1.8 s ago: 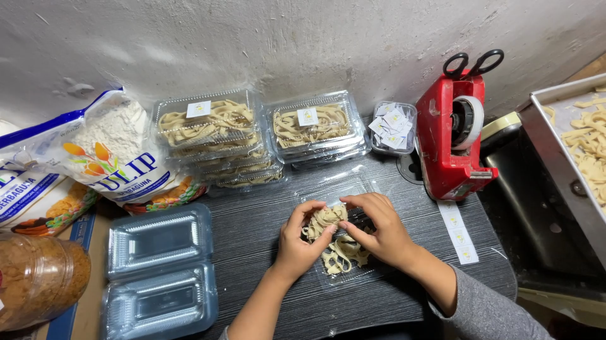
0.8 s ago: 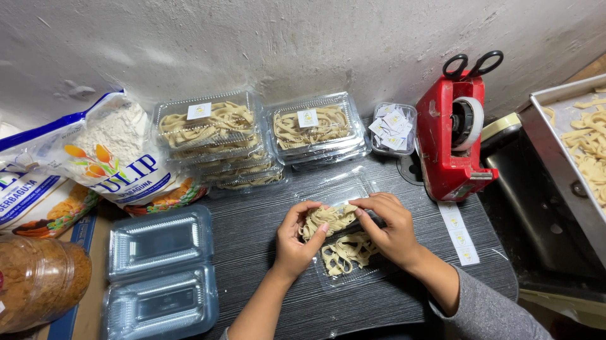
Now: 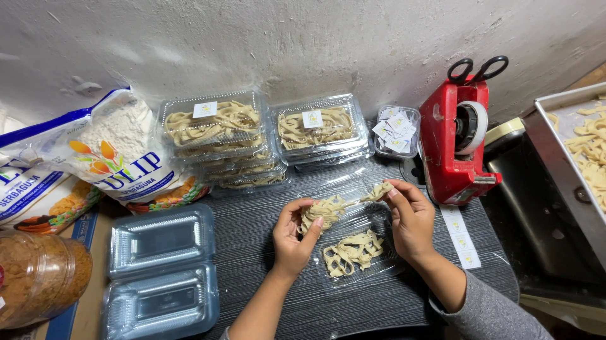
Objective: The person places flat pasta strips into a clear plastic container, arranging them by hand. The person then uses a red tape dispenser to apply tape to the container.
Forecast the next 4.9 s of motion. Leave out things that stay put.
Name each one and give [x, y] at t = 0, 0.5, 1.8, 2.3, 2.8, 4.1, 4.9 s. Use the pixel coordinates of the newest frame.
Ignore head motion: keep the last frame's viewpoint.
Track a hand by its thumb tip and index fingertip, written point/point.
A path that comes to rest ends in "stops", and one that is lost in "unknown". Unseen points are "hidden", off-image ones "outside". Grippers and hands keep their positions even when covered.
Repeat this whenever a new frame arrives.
clump of flat pasta strips: [322, 213] [315, 209] [307, 200] stops
small bunch of flat pasta strips: [380, 192] [376, 194] [344, 227] [338, 232] [344, 230] [341, 223] [363, 219]
left hand: [323, 220]/[311, 202] [319, 212]/[318, 196] [341, 231]/[336, 225] [328, 228]/[324, 236] [332, 225]/[327, 232] [325, 222]/[323, 220] [306, 217]/[309, 216]
right hand: [391, 190]/[388, 181] [388, 193]/[383, 179] [342, 231]/[338, 213] [349, 227]/[347, 222] [352, 225]/[346, 220] [355, 226]/[354, 217] [385, 219]/[381, 209]

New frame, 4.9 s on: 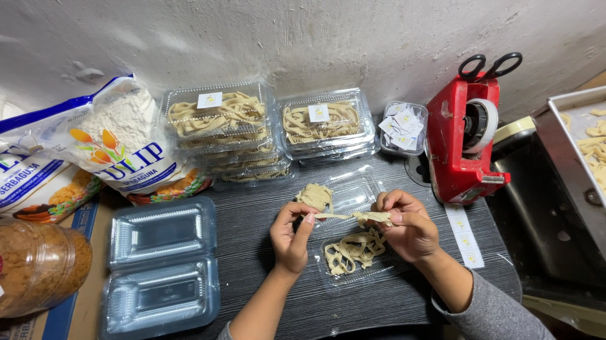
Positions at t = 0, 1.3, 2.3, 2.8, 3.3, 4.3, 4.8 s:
small bunch of flat pasta strips: [369, 217] [385, 204] [380, 216] [362, 231] [351, 233] [340, 225] [336, 224]
left hand: [312, 213]/[315, 212] [282, 216]/[285, 214] [342, 244]/[338, 249] [349, 238]/[344, 233] [348, 237]/[342, 235] [303, 213]/[307, 217] [297, 211]/[303, 215]
right hand: [392, 218]/[388, 208] [421, 206]/[415, 191] [405, 210]/[402, 201] [378, 230]/[377, 224] [357, 232]/[361, 226] [387, 233]/[381, 226] [382, 238]/[376, 234]

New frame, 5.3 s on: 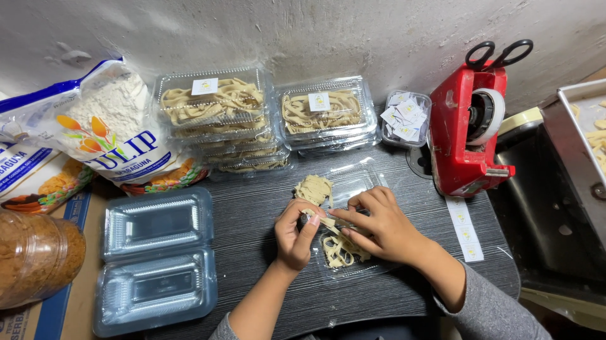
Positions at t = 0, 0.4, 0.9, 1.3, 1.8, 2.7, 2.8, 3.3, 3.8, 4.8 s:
clump of flat pasta strips: [312, 190] [312, 190] [312, 190] [312, 190] [312, 190] [312, 190] [312, 190] [312, 190] [312, 190] [319, 202]
small bunch of flat pasta strips: [324, 222] [329, 231] [315, 215] [309, 217] [319, 221] [307, 210] [292, 205] [337, 230] hidden hidden
left hand: [316, 215]/[322, 219] [329, 229]/[333, 233] [285, 206]/[295, 209] [269, 199]/[277, 201] [308, 216]/[315, 220] [277, 202]/[288, 205] [276, 204]/[285, 206] [333, 229]/[340, 233] [328, 224]/[328, 239] [322, 206]/[323, 192]
right hand: [345, 226]/[337, 213] [342, 236]/[339, 221] [347, 220]/[344, 217] [359, 238]/[360, 239] [345, 235]/[338, 219] [353, 230]/[361, 238] [354, 229]/[361, 237] [358, 223]/[344, 191] [365, 231]/[346, 210] [354, 220]/[351, 210]

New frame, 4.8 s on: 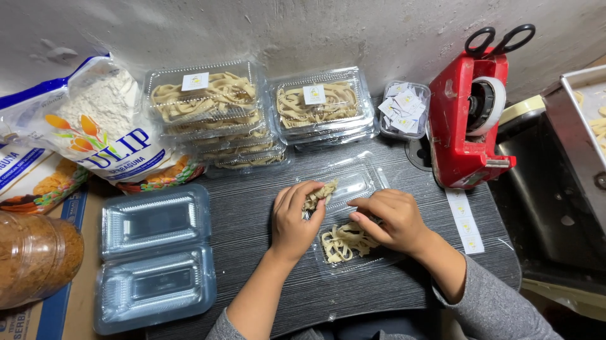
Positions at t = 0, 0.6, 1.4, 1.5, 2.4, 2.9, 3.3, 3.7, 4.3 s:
clump of flat pasta strips: [318, 195] [338, 200] [320, 195] [321, 195] [339, 201] stops
left hand: [321, 200]/[321, 186] [337, 214]/[343, 208] [321, 202]/[313, 182] [322, 202]/[313, 183] [332, 208]/[332, 195] [330, 207]/[333, 195] [331, 204]/[334, 192] [343, 208]/[334, 187] [329, 204]/[326, 185]
right hand: [353, 214]/[350, 204] [349, 216]/[348, 212] [362, 205]/[361, 211] [360, 211]/[359, 216] [380, 207]/[375, 213] [391, 207]/[386, 211] [397, 206]/[391, 208] [421, 197]/[412, 195] [484, 217]/[472, 208]

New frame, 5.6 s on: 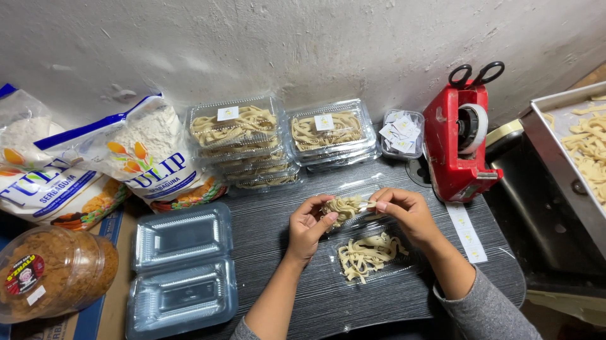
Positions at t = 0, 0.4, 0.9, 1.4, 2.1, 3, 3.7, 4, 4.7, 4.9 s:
clump of flat pasta strips: [343, 209] [337, 207] [327, 203] [334, 208] [344, 212] [342, 221] [346, 209] [342, 214] [347, 219] [349, 221]
left hand: [338, 213]/[332, 196] [333, 211]/[326, 193] [321, 204]/[316, 188] [325, 209]/[323, 191] [337, 217]/[330, 200] [340, 222]/[337, 209] [332, 216]/[333, 211] [330, 230]/[333, 228] [340, 225]/[331, 202] [337, 222]/[337, 212]
right hand: [377, 204]/[381, 215] [385, 206]/[392, 217] [368, 223]/[374, 234] [356, 219]/[355, 193] [356, 217]/[357, 192] [347, 223]/[355, 210] [357, 221]/[358, 219] [362, 214]/[362, 193] [355, 220]/[355, 202] [354, 218]/[354, 199]

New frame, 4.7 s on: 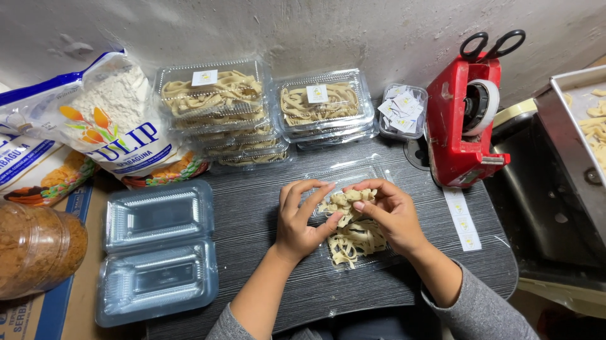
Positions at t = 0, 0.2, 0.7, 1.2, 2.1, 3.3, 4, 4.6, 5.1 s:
clump of flat pasta strips: [347, 203] [349, 206] [356, 200] [375, 189] [376, 203] [372, 216] [378, 194] [382, 178] [366, 187]
left hand: [340, 211]/[332, 186] [337, 207]/[337, 196] [332, 201]/[329, 196] [316, 193]/[315, 190] [336, 207]/[332, 200] [334, 203]/[333, 192] [339, 205]/[334, 194] [344, 212]/[339, 211] [348, 223]/[353, 223]
right hand: [355, 205]/[356, 185] [355, 203]/[355, 183] [368, 193]/[368, 180] [388, 185]/[387, 167] [358, 206]/[356, 206] [349, 216]/[355, 211] [388, 204]/[372, 206] [382, 182]/[386, 155] [375, 183]/[373, 165]

